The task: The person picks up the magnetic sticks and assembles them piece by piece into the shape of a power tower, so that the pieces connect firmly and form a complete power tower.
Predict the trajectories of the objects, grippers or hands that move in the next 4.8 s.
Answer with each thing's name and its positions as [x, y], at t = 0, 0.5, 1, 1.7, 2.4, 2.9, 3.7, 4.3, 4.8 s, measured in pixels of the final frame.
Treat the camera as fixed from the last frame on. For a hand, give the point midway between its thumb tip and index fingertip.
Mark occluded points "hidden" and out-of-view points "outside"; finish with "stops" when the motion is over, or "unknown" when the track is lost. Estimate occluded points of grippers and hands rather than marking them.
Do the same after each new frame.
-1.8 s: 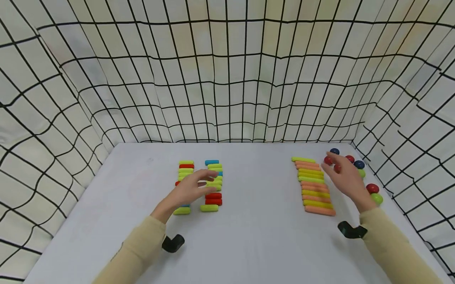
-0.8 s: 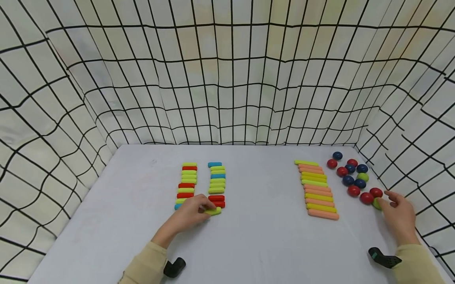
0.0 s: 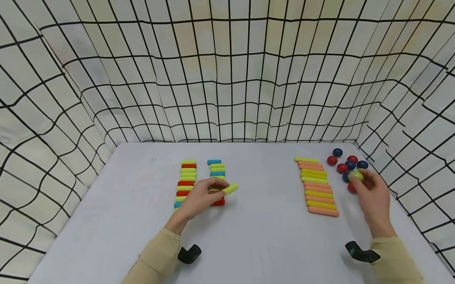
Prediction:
short lime stick: [230, 189] [260, 185] [262, 188] [263, 198] [261, 196] [263, 194] [265, 193] [267, 193] [262, 196]
lime ball: [356, 177] [277, 182] [274, 181] [250, 194] [246, 193] [247, 191] [249, 191] [253, 197] [252, 208]
red ball: [367, 195] [367, 195] [367, 195] [367, 195] [366, 193] [355, 184] [280, 194] [279, 186] [270, 187]
left hand: [219, 190] [246, 185] [250, 188] [247, 193] [246, 193] [247, 192] [250, 192] [253, 195] [253, 198]
right hand: [345, 172] [267, 179] [265, 178] [295, 175] [358, 188] [345, 178] [270, 192] [271, 184] [269, 189]

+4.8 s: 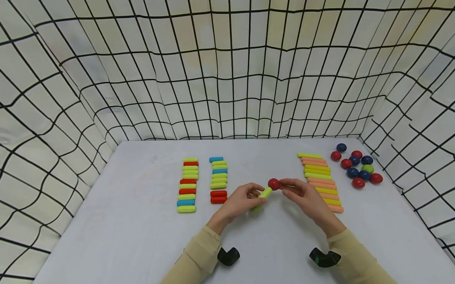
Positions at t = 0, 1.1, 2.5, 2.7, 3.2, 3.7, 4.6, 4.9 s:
short lime stick: [265, 193] [266, 206] [266, 194] [265, 193] [264, 186] [265, 186] [262, 188] [261, 188]
lime ball: [256, 206] [251, 203] [255, 186] [253, 186] [251, 185] [252, 188] [251, 198] [251, 199]
red ball: [274, 184] [281, 208] [280, 198] [279, 196] [278, 190] [277, 185] [271, 182] [270, 182]
short red stick: [218, 200] [218, 200] [239, 198] [244, 194] [251, 197] [254, 203] [260, 208] [260, 208]
red ball: [358, 183] [358, 183] [358, 183] [358, 183] [358, 183] [358, 183] [356, 182] [344, 175]
left hand: [256, 195] [255, 204] [229, 200] [234, 195] [244, 197] [246, 197] [249, 204] [250, 205]
right hand: [272, 186] [261, 207] [262, 198] [260, 196] [260, 186] [297, 164] [345, 180] [334, 173]

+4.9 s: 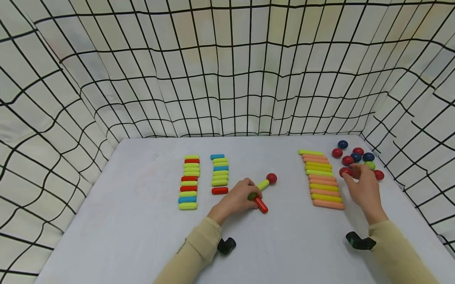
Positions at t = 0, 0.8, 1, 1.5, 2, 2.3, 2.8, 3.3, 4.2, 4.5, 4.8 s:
short lime stick: [262, 185] [262, 184] [264, 186] [265, 194] [278, 183] [281, 191] [267, 201] [261, 211] [258, 204] stops
lime ball: [252, 196] [251, 194] [252, 195] [250, 199] [270, 176] [277, 177] hidden hidden [270, 213] stops
red ball: [272, 179] [270, 176] [273, 180] [278, 188] [283, 197] [286, 202] [255, 207] [248, 217] [246, 195] stops
short red stick: [261, 205] [263, 201] [263, 206] [261, 212] [261, 184] [265, 180] [268, 183] [264, 191] [270, 200] stops
red ball: [346, 172] [275, 210] [272, 217] [270, 225] [252, 192] [251, 182] [261, 174] [257, 181] hidden hidden hidden
short red stick: [220, 190] [220, 190] [220, 190] [220, 190] [220, 190] [222, 190] [233, 194] [249, 189] [257, 189] stops
left hand: [251, 202] [252, 200] [252, 201] [249, 205] [219, 187] [216, 190] [225, 194] [239, 187] [237, 195] [240, 195] [240, 192]
right hand: [335, 170] [265, 209] [264, 208] [260, 194] [270, 182] [266, 176] [262, 189] [258, 197] [251, 188] stops

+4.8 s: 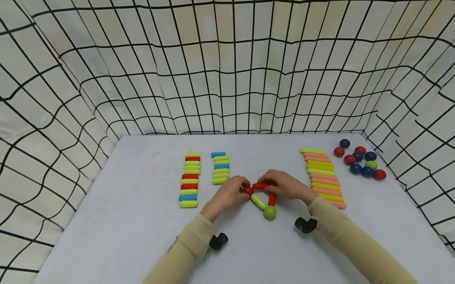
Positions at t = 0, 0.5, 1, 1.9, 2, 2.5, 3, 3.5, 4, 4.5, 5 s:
short lime stick: [258, 201] [255, 196] [255, 179] [260, 176] [261, 173] [257, 176] [254, 191] [255, 192] [262, 180] [268, 169] [264, 167]
lime ball: [269, 212] [264, 209] [262, 190] [267, 187] [267, 184] [263, 187] [263, 202] [264, 203] [270, 164] [268, 162] [259, 158]
red ball: [248, 191] [247, 185] [249, 169] [255, 165] [256, 164] [251, 166] [247, 180] [246, 183] [266, 187] [267, 187] [272, 179]
short red stick: [272, 200] [269, 197] [268, 182] [273, 178] [273, 176] [270, 178] [268, 191] [267, 194] [259, 167] [257, 167] [253, 166]
short red stick: [259, 186] [260, 185] [260, 170] [266, 166] [266, 164] [262, 167] [257, 180] [257, 181] [256, 177] stops
short lime stick: [220, 181] [220, 181] [220, 181] [222, 180] [222, 180] [229, 185] [245, 171] [247, 175] [268, 176] [270, 177] [273, 171]
left hand: [241, 190] [240, 184] [236, 178] [226, 175] [221, 177] [220, 185] [236, 172] [241, 178] [245, 184] [215, 170] [221, 176]
right hand: [252, 186] [252, 185] [254, 170] [260, 166] [260, 164] [257, 167] [252, 178] [255, 187] [267, 177] [257, 186] [261, 177]

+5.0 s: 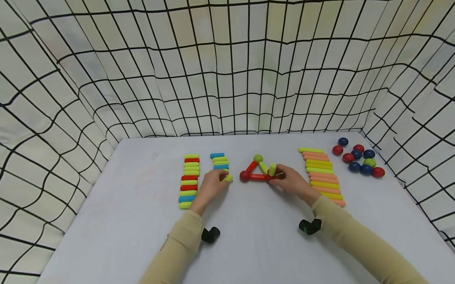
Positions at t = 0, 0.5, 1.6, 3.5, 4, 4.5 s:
short lime stick: [263, 167] [262, 168] [262, 168] [252, 173] stops
lime ball: [258, 159] [257, 160] [253, 161] [241, 177] [244, 184] [248, 187]
red ball: [271, 179] [272, 179] [274, 177] [263, 168] stops
short red stick: [252, 166] [252, 168] [253, 169] [253, 185] [257, 186] [262, 187]
red ball: [245, 176] [245, 179] [248, 182] [264, 191] [271, 188] [275, 188]
short lime stick: [272, 170] [272, 170] [274, 168] [263, 160] stops
short lime stick: [227, 179] [244, 169] [249, 173] [264, 183] [271, 180] [275, 180]
short lime stick: hidden hidden [225, 175] [239, 170] [243, 175] [247, 178]
red ball: [378, 172] [378, 172] [378, 172] [378, 172] [377, 173] [347, 170]
left hand: [220, 177] [236, 167] [217, 173] [235, 178] [237, 178] [241, 182]
right hand: [260, 177] [260, 176] [262, 174] [294, 155] [371, 162] unknown

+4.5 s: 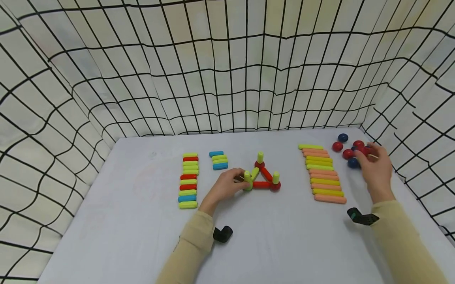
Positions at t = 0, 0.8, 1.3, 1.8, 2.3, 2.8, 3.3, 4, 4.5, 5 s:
short lime stick: [255, 174] hidden hidden [263, 199] [265, 196] [270, 185] [272, 185] [276, 189] [281, 194] hidden
lime ball: [248, 185] [259, 193] [258, 194] [274, 210] [277, 205] [284, 186] [286, 185] [289, 185] [289, 186] [278, 174]
red ball: [259, 165] [259, 169] [260, 168] [253, 188] [252, 187] [257, 184] [259, 185] [263, 194] [271, 206] [273, 199]
short red stick: [262, 185] [271, 187] [272, 187] [277, 193] [276, 188] [275, 174] [276, 174] [276, 176] [274, 183] [265, 176]
red ball: [275, 186] [283, 182] [283, 183] [280, 183] [275, 177] [267, 166] [266, 166] [265, 170] [259, 174] [253, 179]
short red stick: [267, 174] [271, 175] [271, 175] [266, 186] [264, 183] [264, 173] [264, 172] [264, 178] [266, 192] [263, 190]
short lime stick: [260, 158] [261, 162] [260, 161] [254, 181] [253, 181] [258, 178] [260, 178] [266, 186] [275, 198] [275, 189]
short lime stick: [276, 178] [286, 174] [285, 175] [281, 177] [277, 171] [268, 158] [268, 159] [265, 163] [261, 174] [252, 173]
short lime stick: [247, 177] [259, 185] [258, 185] [277, 203] [280, 198] [288, 178] [288, 177] [290, 178] [290, 179] [280, 168]
red ball: [348, 167] [290, 164] [288, 165] [284, 167] [279, 162] [271, 149] [270, 150] [267, 154] [263, 165] [254, 164]
dark blue ball: [366, 165] [366, 165] [366, 165] [368, 163] [369, 162] [297, 166] [291, 167] [294, 168] [294, 170] [282, 159]
dark blue ball: [353, 163] [353, 163] [353, 163] [353, 163] [353, 163] [353, 163] [353, 163] [353, 163] [355, 162] [305, 163]
left hand: [241, 180] [249, 188] [249, 164] [246, 187] [246, 188] [250, 182] [252, 184] [251, 163] [259, 177] [248, 179]

